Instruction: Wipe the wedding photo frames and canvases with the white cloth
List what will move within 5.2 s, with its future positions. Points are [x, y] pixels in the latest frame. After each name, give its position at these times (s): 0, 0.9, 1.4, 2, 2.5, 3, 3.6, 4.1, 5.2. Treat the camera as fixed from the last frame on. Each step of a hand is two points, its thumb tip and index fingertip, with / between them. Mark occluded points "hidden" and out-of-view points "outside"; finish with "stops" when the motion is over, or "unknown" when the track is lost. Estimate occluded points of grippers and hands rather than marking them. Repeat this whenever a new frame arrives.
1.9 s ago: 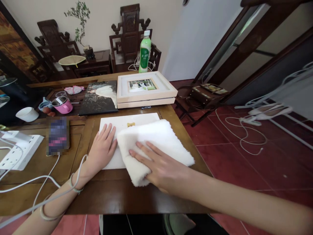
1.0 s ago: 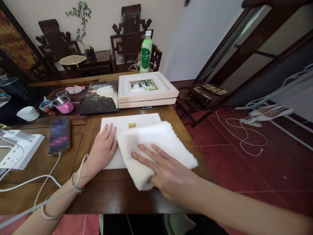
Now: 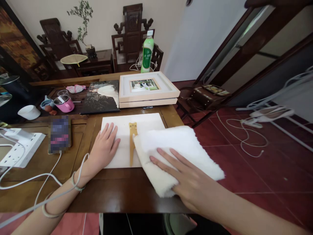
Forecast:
white fluffy cloth: [175, 157] [176, 148] [167, 132] [164, 127] [173, 148] [161, 121] [162, 121] [173, 157] [177, 163]
right hand: [172, 182]/[172, 191] [184, 171]/[176, 181] [175, 151]/[164, 157] [170, 146]/[159, 150] [182, 172]/[174, 181] [165, 137]/[153, 140] [164, 138]/[153, 141] [178, 179]/[176, 191] [179, 191]/[182, 205]

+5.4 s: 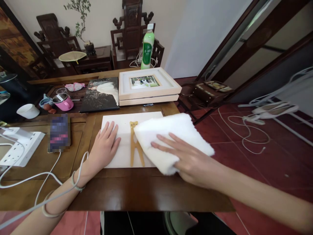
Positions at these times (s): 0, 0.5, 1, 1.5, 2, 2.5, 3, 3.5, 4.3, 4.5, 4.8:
white fluffy cloth: [172, 140] [166, 125] [174, 146] [157, 135] [152, 133] [148, 130] [152, 152] [148, 129] [145, 117] [139, 126] [151, 161]
left hand: [120, 139]/[119, 126] [119, 139]/[119, 126] [119, 139]/[118, 127] [119, 138]/[118, 126] [118, 138]/[118, 127] [117, 138]/[118, 127] [116, 139]/[119, 127] [117, 138]/[119, 126] [116, 136]/[118, 125] [113, 132]/[115, 121] [116, 135]/[118, 126]
right hand: [176, 162]/[173, 172] [166, 142]/[157, 145] [172, 168]/[163, 172] [145, 156]/[140, 155] [146, 154]/[136, 154] [138, 150]/[134, 150] [138, 177]/[136, 176] [134, 148]/[133, 150] [133, 132]/[128, 132] [123, 146]/[123, 146] [129, 192]/[130, 187]

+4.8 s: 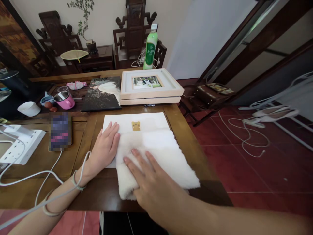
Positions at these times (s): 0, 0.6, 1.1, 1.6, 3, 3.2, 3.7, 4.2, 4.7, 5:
white fluffy cloth: [154, 162] [140, 124] [145, 161] [129, 117] [169, 125] [168, 114] [182, 158] [167, 115] [189, 172] [169, 131]
left hand: [118, 135]/[121, 126] [111, 129]/[108, 114] [106, 127]/[107, 113] [111, 129]/[109, 114] [120, 137]/[120, 126] stops
right hand: [132, 192]/[132, 188] [123, 141]/[122, 140] [131, 194]/[135, 193] [123, 134]/[116, 133] [171, 143]/[160, 145] [168, 128]/[156, 129] [176, 179]/[173, 184] [167, 131]/[155, 132] [179, 200]/[175, 201] [165, 149]/[154, 148]

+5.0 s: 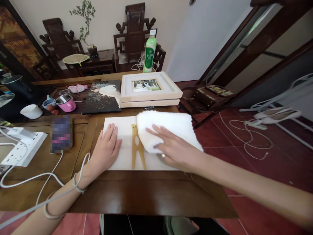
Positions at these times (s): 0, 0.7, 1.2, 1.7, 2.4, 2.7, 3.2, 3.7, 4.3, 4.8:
white fluffy cloth: [168, 133] [170, 169] [153, 120] [159, 171] [146, 125] [154, 167] [146, 129] [154, 165] [145, 123] [141, 167]
right hand: [164, 151]/[154, 150] [155, 201]/[152, 194] [146, 138]/[137, 135] [142, 207]/[142, 200] [137, 144]/[131, 142] [134, 198]/[135, 194] [136, 148]/[130, 143] [138, 202]/[134, 191] [136, 140]/[128, 137] [129, 207]/[131, 203]

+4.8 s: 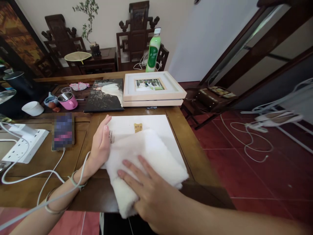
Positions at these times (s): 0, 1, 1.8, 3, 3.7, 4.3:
white fluffy cloth: [145, 167] [131, 114] [173, 134] [187, 168] [167, 119] [188, 173]
left hand: [107, 126]/[112, 118] [121, 140]/[126, 130] stops
right hand: [133, 207]/[134, 203] [124, 123]/[122, 129] [170, 157]/[160, 158] [188, 199]/[186, 208] [164, 137]/[155, 138] [177, 202]/[177, 208]

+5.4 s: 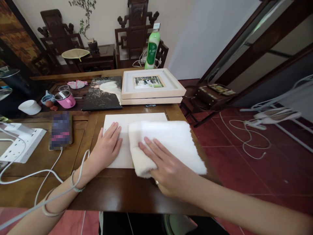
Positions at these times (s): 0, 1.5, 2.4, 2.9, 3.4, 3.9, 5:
white fluffy cloth: [165, 148] [158, 163] [158, 175] [157, 127] [165, 164] [154, 127] [144, 121]
left hand: [120, 139]/[122, 129] [117, 141]/[122, 129] [119, 140]/[123, 129] [120, 140]/[123, 129] [120, 140]/[122, 129] [120, 139]/[123, 129] [115, 131]/[116, 119]
right hand: [153, 173]/[148, 170] [145, 196]/[152, 195] [141, 208]/[145, 203] [151, 146]/[142, 144] [151, 194]/[153, 191] [146, 147]/[138, 144] [132, 139]/[125, 134]

